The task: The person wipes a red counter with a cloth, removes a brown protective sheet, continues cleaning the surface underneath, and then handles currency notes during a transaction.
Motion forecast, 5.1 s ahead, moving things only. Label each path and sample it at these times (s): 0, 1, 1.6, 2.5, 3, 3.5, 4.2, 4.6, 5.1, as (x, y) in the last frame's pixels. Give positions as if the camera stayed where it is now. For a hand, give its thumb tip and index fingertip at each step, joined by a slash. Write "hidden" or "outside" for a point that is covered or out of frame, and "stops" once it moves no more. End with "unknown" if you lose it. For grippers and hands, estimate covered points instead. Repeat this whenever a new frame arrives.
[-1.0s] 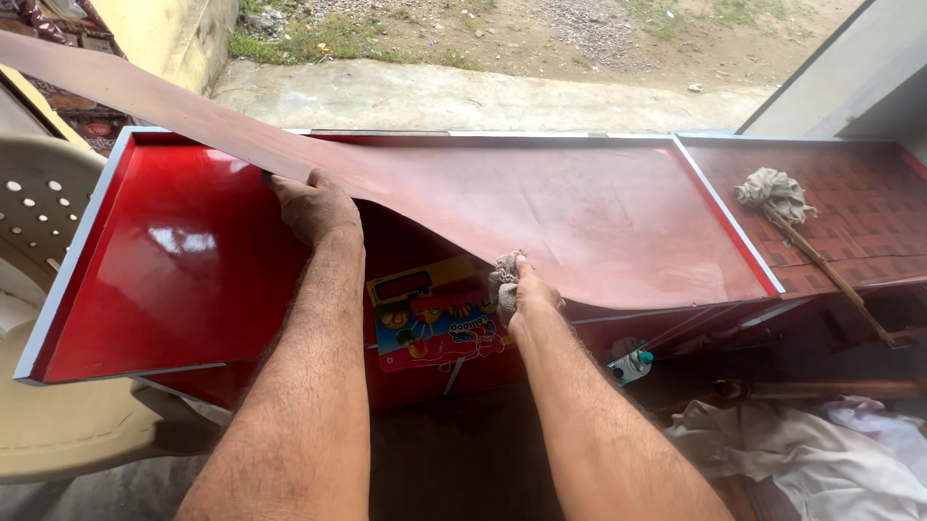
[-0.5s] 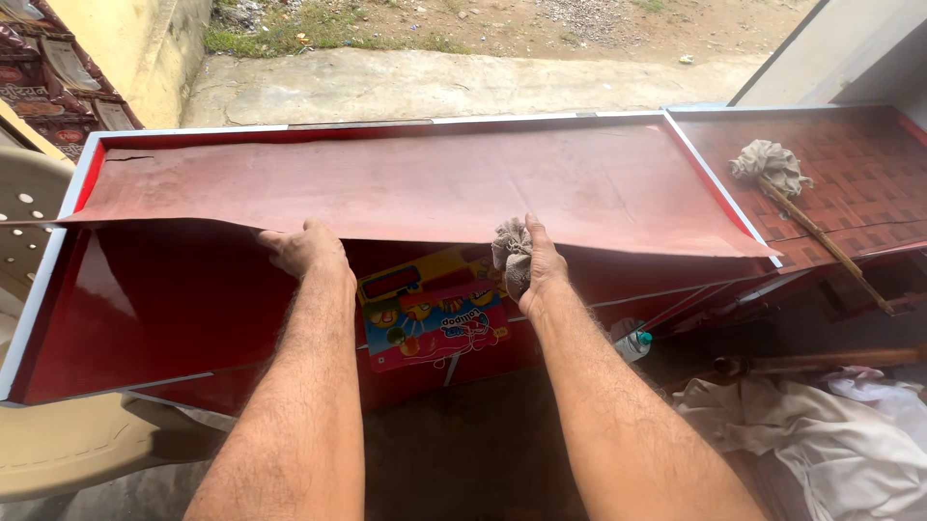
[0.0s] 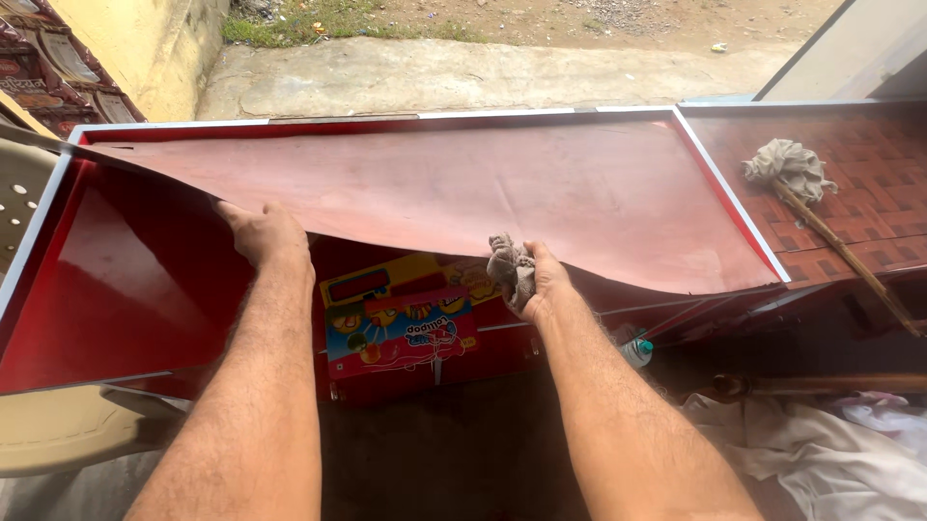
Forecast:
brown protective sheet: (420, 188) (509, 111) (776, 155) (861, 202) (833, 195) (814, 168) stops
small grey-brown wiping cloth: (508, 271) (761, 23) outside (905, 249) (877, 236) (763, 176) (643, 179) (577, 198) (603, 188)
left hand: (268, 218)/(211, 201) outside outside (835, 119)/(836, 83) (804, 167)/(770, 161) (762, 142)/(735, 149) (617, 163)/(613, 152) (569, 220)/(557, 202) (597, 208)/(596, 195)
right hand: (529, 242)/(510, 250) outside outside outside (908, 195)/(882, 221) (780, 164)/(760, 159) (664, 156)/(662, 136) (581, 219)/(581, 189) (611, 221)/(610, 196)

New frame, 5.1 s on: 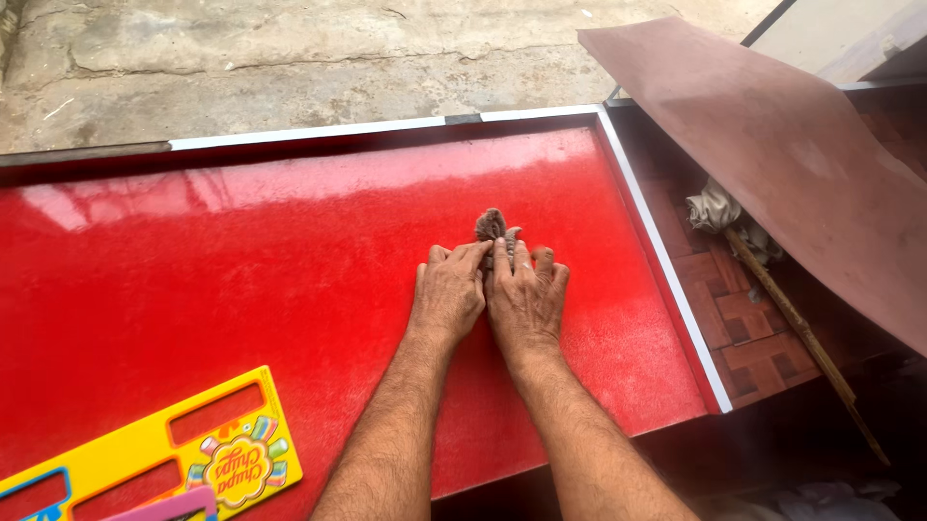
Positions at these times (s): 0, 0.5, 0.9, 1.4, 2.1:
small grey-brown wiping cloth: (494, 236) (571, 161) (556, 131) (510, 144) (553, 132)
left hand: (479, 270)/(484, 246) (535, 209)/(533, 174) (531, 202)/(530, 169) (522, 187)/(523, 155) (526, 193)/(524, 160)
right hand: (504, 280)/(506, 244) (571, 192)/(576, 182) (559, 143)/(562, 143) (525, 144)/(532, 137) (579, 129)/(576, 129)

